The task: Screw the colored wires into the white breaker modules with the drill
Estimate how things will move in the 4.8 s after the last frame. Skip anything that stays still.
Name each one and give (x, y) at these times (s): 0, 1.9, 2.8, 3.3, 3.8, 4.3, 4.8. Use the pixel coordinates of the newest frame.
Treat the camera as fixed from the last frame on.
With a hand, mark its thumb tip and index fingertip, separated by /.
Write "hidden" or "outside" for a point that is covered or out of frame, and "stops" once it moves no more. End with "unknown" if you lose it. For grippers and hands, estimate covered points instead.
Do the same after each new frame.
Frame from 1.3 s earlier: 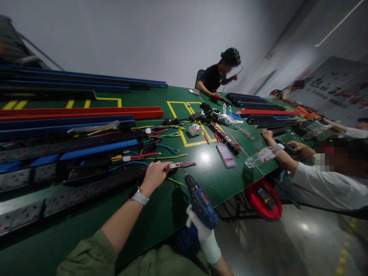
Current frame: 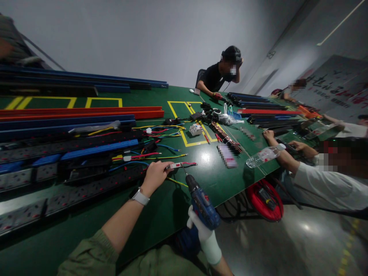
blue cordless drill: (201, 205) hidden (222, 142) stops

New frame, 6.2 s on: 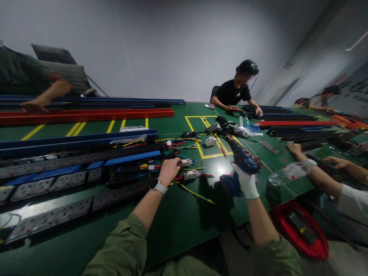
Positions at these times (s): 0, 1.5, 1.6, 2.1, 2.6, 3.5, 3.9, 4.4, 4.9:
blue cordless drill: (241, 163) (196, 191) stops
right hand: (233, 162)/(233, 162) (189, 197)/(191, 202) (188, 197)/(191, 203) (190, 198)/(193, 203) (189, 197)/(192, 202) (189, 202)/(190, 205) stops

